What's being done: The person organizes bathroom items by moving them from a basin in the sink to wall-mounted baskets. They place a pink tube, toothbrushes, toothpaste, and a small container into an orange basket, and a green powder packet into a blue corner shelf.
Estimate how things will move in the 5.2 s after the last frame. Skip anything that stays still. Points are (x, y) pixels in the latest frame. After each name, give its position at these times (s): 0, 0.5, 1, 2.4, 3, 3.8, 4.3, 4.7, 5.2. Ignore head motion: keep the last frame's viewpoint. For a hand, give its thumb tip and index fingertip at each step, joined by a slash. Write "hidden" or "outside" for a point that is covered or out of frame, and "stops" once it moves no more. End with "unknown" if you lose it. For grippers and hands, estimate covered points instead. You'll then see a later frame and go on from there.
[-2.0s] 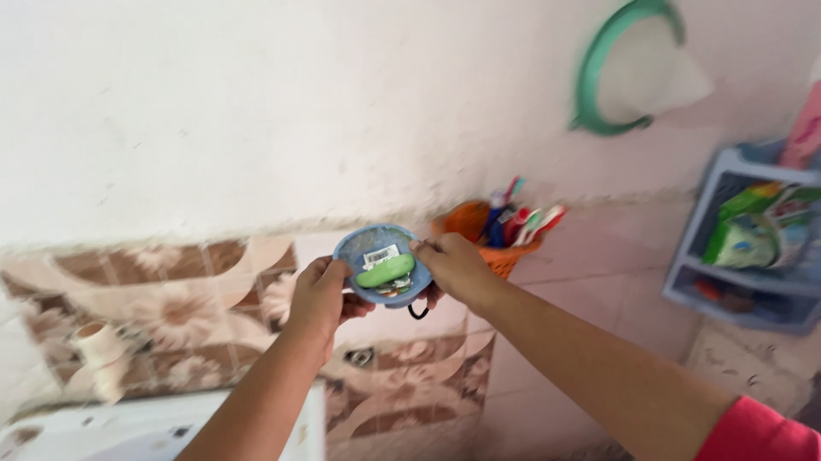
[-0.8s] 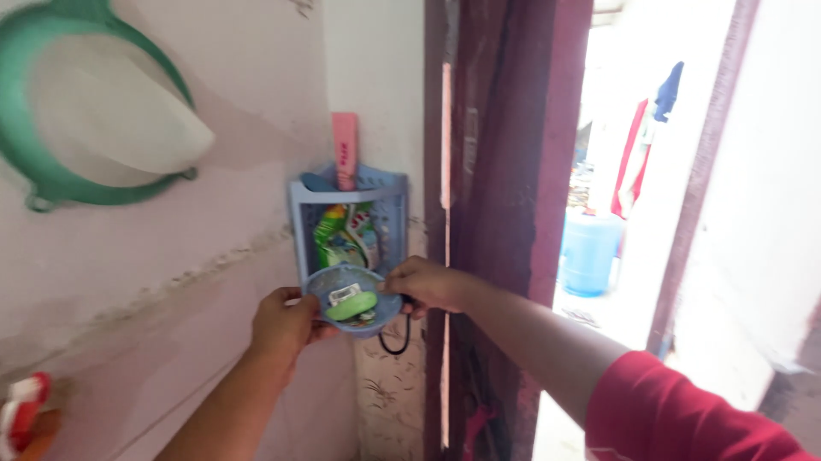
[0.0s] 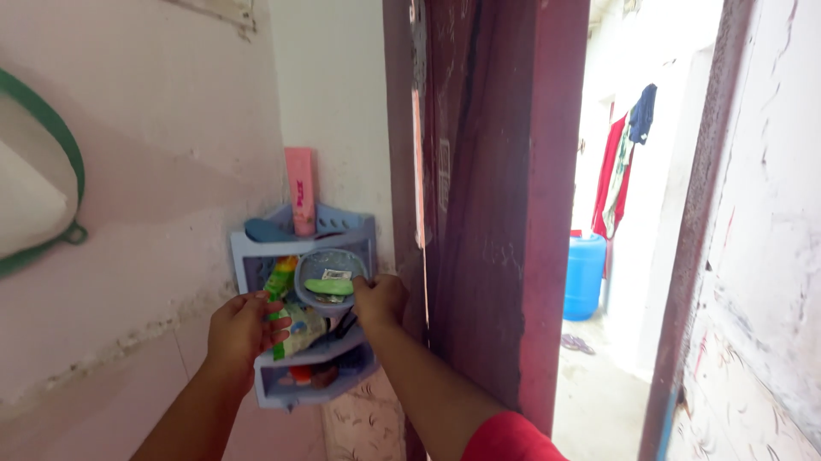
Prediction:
blue soap dish with green soap: (331, 280) (361, 232) (334, 221) (348, 213) stops
black elastic hair band: (341, 328) (376, 267) (346, 254) (322, 297) (331, 382) (322, 382) (325, 416) stops
left hand: (260, 297)/(268, 297) (258, 235)/(264, 239) (255, 213)/(265, 221) (304, 296)/(312, 303) (314, 371)/(315, 369) (310, 379)/(308, 375) (273, 391)/(279, 378) (190, 437)/(202, 415) outside
right hand: (357, 278)/(361, 293) (384, 225)/(388, 238) (351, 210)/(369, 207) (324, 273)/(334, 275) (342, 369)/(344, 371) (342, 371)/(343, 368) (327, 357)/(326, 344) (288, 394)/(284, 379) outside

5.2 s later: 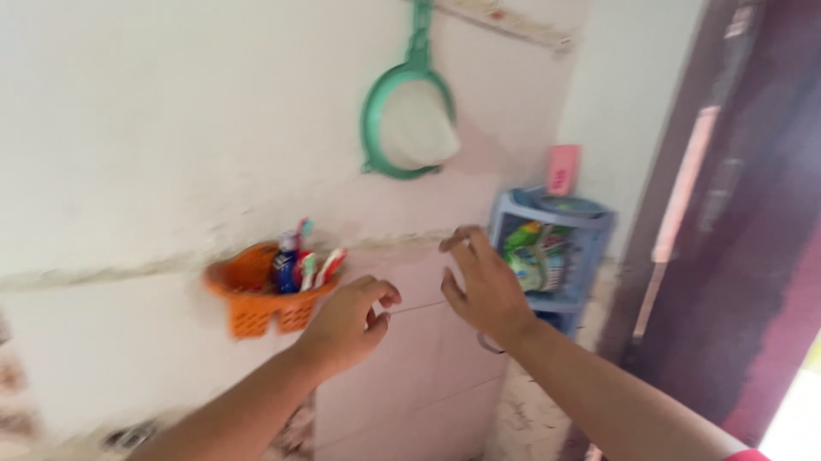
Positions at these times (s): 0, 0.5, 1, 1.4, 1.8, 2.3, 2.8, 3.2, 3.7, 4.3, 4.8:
thin U-shaped metal tongue cleaner: hidden hidden hidden hidden hidden outside outside (10, 300) (319, 257) (299, 276) (298, 258)
left hand: (382, 320)/(394, 304) outside outside outside outside outside outside outside (203, 308)/(218, 283) (241, 311)/(250, 289) (235, 309)/(249, 301)
right hand: (449, 274)/(446, 248) (234, 357)/(217, 321) outside outside outside outside outside outside/(7, 331) (318, 249)/(311, 252) (289, 273)/(290, 278) (292, 266)/(288, 276)

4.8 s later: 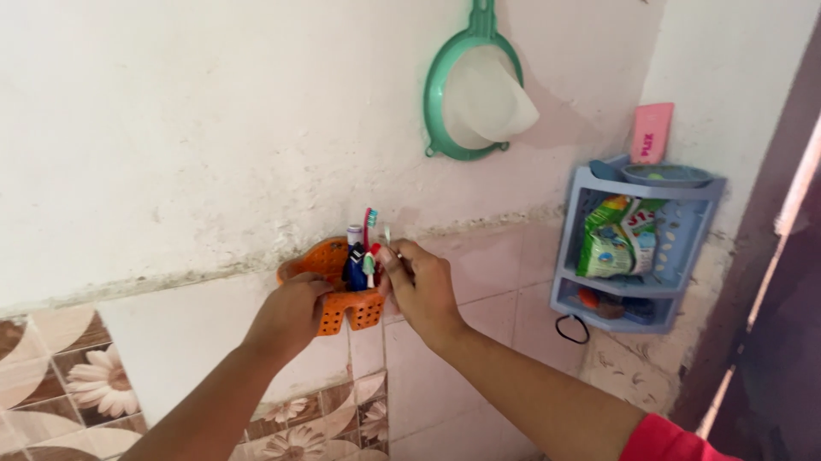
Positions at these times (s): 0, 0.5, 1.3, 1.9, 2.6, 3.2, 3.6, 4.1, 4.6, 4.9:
thin U-shaped metal tongue cleaner: (387, 243) (357, 282) (362, 287) hidden hidden hidden hidden hidden (343, 289) (343, 289)
green detergent powder packet: (620, 237) (620, 237) (620, 237) (620, 237) (620, 237) (611, 215) (622, 222) (609, 235) (547, 231) (483, 194)
left hand: (317, 298)/(330, 289) (326, 311)/(331, 286) (316, 310)/(324, 267) (449, 270)/(469, 231) (564, 251)/(577, 217) (554, 245)/(553, 228) (554, 243)/(554, 226) (588, 235)/(556, 233) (516, 213)/(547, 236) (447, 201)/(492, 203)
right hand: (382, 252)/(376, 264) (355, 296)/(354, 314) (351, 312)/(371, 312) (582, 261)/(586, 260) (611, 250)/(625, 242) (572, 225)/(592, 213) (602, 232)/(607, 224) (607, 231)/(614, 224) (536, 243)/(532, 232) (485, 223)/(477, 207)

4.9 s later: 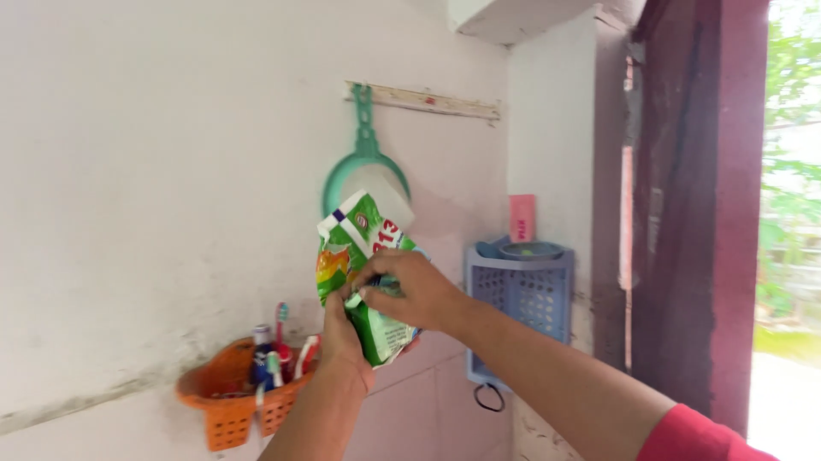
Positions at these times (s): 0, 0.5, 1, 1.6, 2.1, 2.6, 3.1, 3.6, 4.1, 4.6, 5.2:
green detergent powder packet: (367, 279) (66, 367) outside outside outside outside outside outside outside outside outside
left hand: (343, 289)/(381, 284) (5, 370)/(106, 349) outside outside outside outside outside outside outside outside outside
right hand: (367, 300)/(361, 289) (47, 357)/(102, 331) outside outside outside outside outside outside outside outside outside

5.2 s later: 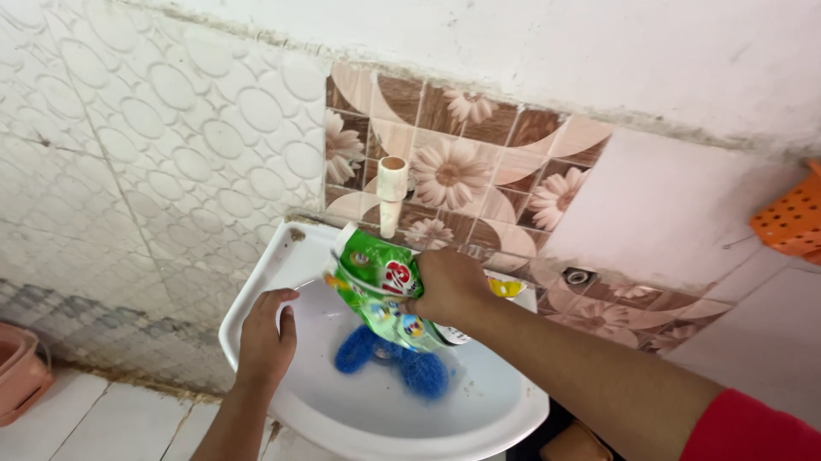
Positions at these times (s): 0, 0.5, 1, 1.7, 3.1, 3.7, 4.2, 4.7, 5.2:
green detergent powder packet: (391, 292) (373, 275) (374, 246) (386, 310) (549, 274) (525, 310) (487, 336) (561, 272) (792, 174)
left hand: (286, 308)/(293, 293) (273, 306)/(278, 291) (277, 310)/(278, 294) (277, 308)/(279, 295) (278, 313)/(279, 300) (278, 314)/(279, 303) (278, 317)/(280, 304) (312, 287)/(311, 275) (538, 146)/(532, 139)
right hand: (404, 312)/(422, 287) (388, 294)/(402, 270) (387, 264)/(403, 244) (400, 330)/(413, 299) (547, 285)/(564, 268) (532, 330)/(544, 305) (497, 352)/(505, 321) (553, 285)/(570, 274) (783, 177)/(784, 174)

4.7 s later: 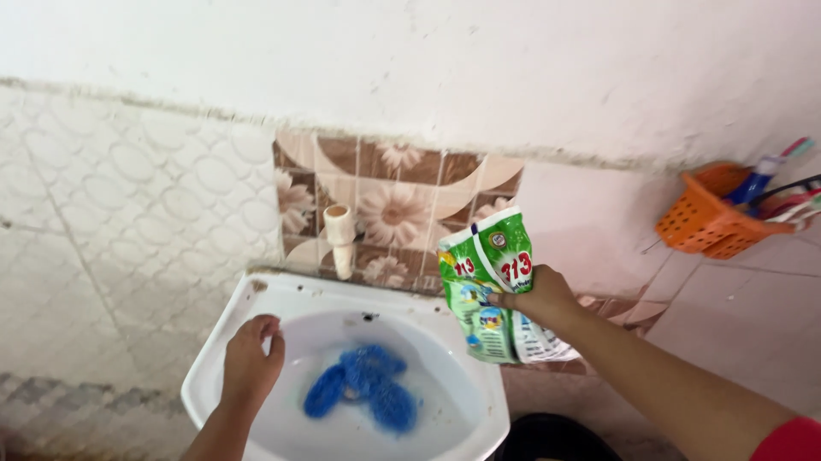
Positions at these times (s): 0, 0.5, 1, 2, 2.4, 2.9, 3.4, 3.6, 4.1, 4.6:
green detergent powder packet: (498, 289) (623, 190) outside outside outside outside outside outside outside outside
left hand: (277, 330)/(276, 318) (452, 186)/(449, 181) outside outside outside outside outside outside outside outside
right hand: (491, 301)/(506, 290) (614, 193)/(623, 190) outside outside outside outside outside outside outside outside

